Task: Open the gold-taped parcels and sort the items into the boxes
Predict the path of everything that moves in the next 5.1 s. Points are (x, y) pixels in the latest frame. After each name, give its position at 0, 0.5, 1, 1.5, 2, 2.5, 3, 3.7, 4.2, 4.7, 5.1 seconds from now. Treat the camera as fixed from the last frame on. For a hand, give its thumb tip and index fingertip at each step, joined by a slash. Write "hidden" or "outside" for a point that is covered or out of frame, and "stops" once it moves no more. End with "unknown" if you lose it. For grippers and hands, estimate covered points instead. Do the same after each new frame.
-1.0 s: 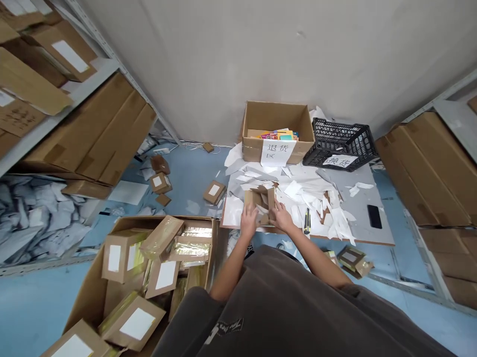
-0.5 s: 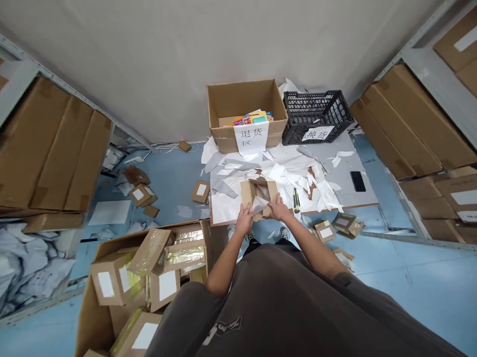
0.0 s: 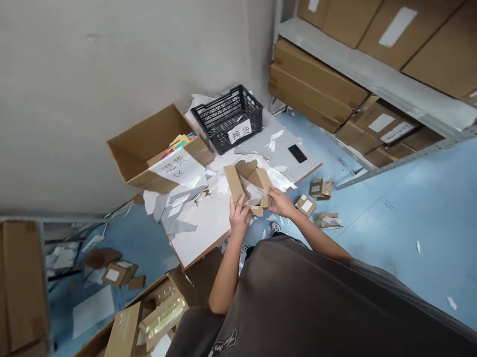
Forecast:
small open cardboard box: (248, 186) (365, 173) hidden hidden hidden hidden hidden hidden hidden hidden hidden
gold-taped cardboard parcel: (124, 332) (124, 332) (124, 332) (124, 332) (124, 332) (124, 332) (124, 332) (124, 332) (124, 332) (124, 332) (130, 343)
right hand: (269, 209)/(265, 196) (363, 200)/(366, 188) (344, 182)/(351, 171) (307, 172)/(309, 161) (304, 151)/(306, 145) (298, 155)/(301, 149) (298, 151)/(301, 144) (224, 209)/(218, 197) (161, 301)/(139, 305) (148, 319)/(119, 332) (152, 322)/(121, 336)

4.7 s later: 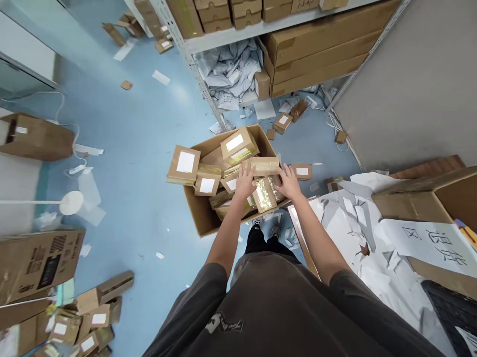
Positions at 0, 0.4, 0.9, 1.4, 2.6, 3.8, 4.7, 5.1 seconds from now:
gold-taped cardboard parcel: (264, 167) (259, 164) (248, 165) (321, 206) (348, 262) (357, 272) (360, 272) (366, 265)
left hand: (258, 186)/(256, 166) (254, 175)/(252, 154) (245, 175)/(246, 155) (305, 207)/(326, 193) (324, 266)/(340, 260) (358, 262)/(361, 254) (364, 260)/(362, 249) (345, 263)/(361, 252)
right hand: (275, 186)/(277, 166) (265, 177)/(265, 157) (261, 176)/(260, 153) (322, 222)/(338, 203) (329, 277)/(344, 271) (369, 282)/(375, 274) (375, 279)/(379, 270) (354, 281)/(368, 273)

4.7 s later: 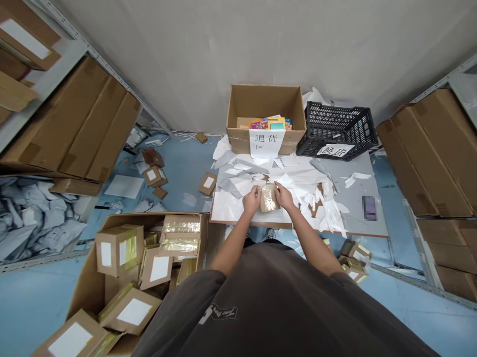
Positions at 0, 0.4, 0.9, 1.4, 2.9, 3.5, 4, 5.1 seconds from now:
black and yellow utility knife: (298, 213) (298, 213) (298, 213) (297, 213) hidden hidden (289, 201) (283, 212)
left hand: (260, 191)/(257, 186) (260, 205)/(258, 189) (261, 197)/(255, 184) (258, 212)/(258, 185) (265, 211)/(259, 188) (266, 212)/(263, 189) (269, 213)/(275, 201) (269, 216)/(271, 203)
right hand: (275, 190)/(273, 183) (276, 204)/(275, 190) (270, 193)/(272, 182) (295, 210)/(297, 203) (267, 210)/(268, 193) (277, 220)/(274, 213) (282, 205)/(291, 197) (285, 211)/(285, 213)

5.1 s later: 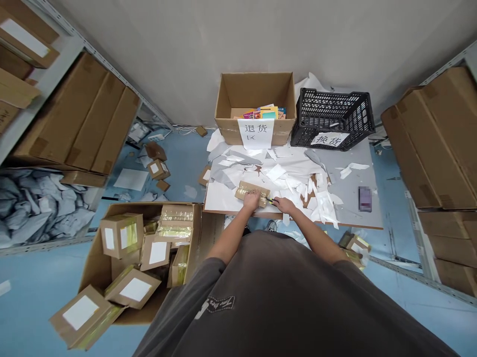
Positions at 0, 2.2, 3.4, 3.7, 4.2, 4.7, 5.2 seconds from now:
black and yellow utility knife: (274, 202) (273, 200) (273, 191) (274, 202) (277, 210) (279, 209) (274, 206)
left hand: (258, 207)/(260, 193) (257, 195)/(252, 184) (256, 209)/(259, 198) (257, 207)/(259, 197) (257, 207)/(258, 197) (257, 203)/(255, 186) (258, 197)/(257, 188)
right hand: (274, 201)/(275, 203) (261, 202)/(269, 201) (266, 192)/(273, 190) (269, 201)/(271, 204) (267, 209)/(275, 212) (279, 205)/(280, 214) (272, 208)/(273, 205)

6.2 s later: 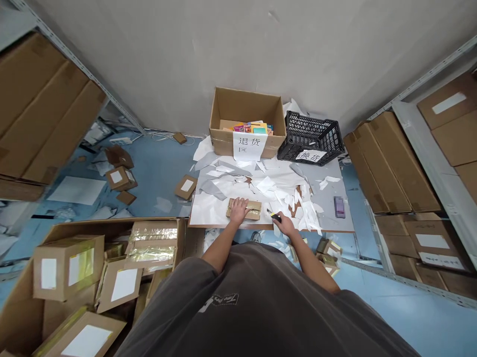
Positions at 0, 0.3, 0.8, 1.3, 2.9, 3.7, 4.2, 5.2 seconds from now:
gold-taped cardboard parcel: (244, 209) (244, 210) (244, 209) (246, 209) (240, 200) (241, 198) (241, 198) (248, 200)
black and yellow utility knife: (276, 216) (269, 218) (284, 210) (264, 209) (256, 214) (243, 192) (251, 196) (265, 204)
right hand: (275, 218)/(277, 216) (266, 222)/(268, 217) (280, 210)/(282, 209) (256, 211)/(262, 209) (255, 210)/(250, 203) (242, 197)/(244, 185) (242, 211)/(245, 198) (258, 207)/(269, 199)

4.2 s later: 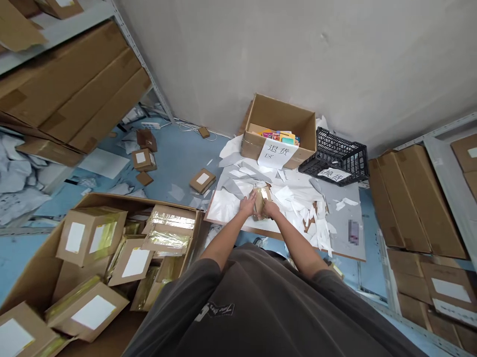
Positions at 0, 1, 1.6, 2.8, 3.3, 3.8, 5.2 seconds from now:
black and yellow utility knife: (270, 202) (283, 212) (284, 210) (282, 222) (285, 227) (281, 224) (275, 212)
left hand: (258, 216)/(257, 194) (266, 220)/(262, 200) (265, 220)/(268, 212) (262, 222)/(267, 213) (267, 217)/(269, 201) (268, 213)/(269, 202) (254, 217)/(263, 213)
right hand: (260, 215)/(263, 202) (276, 214)/(286, 209) (286, 211)/(282, 213) (278, 220)/(281, 225) (289, 225)/(285, 231) (281, 226)/(282, 224) (270, 213)/(274, 212)

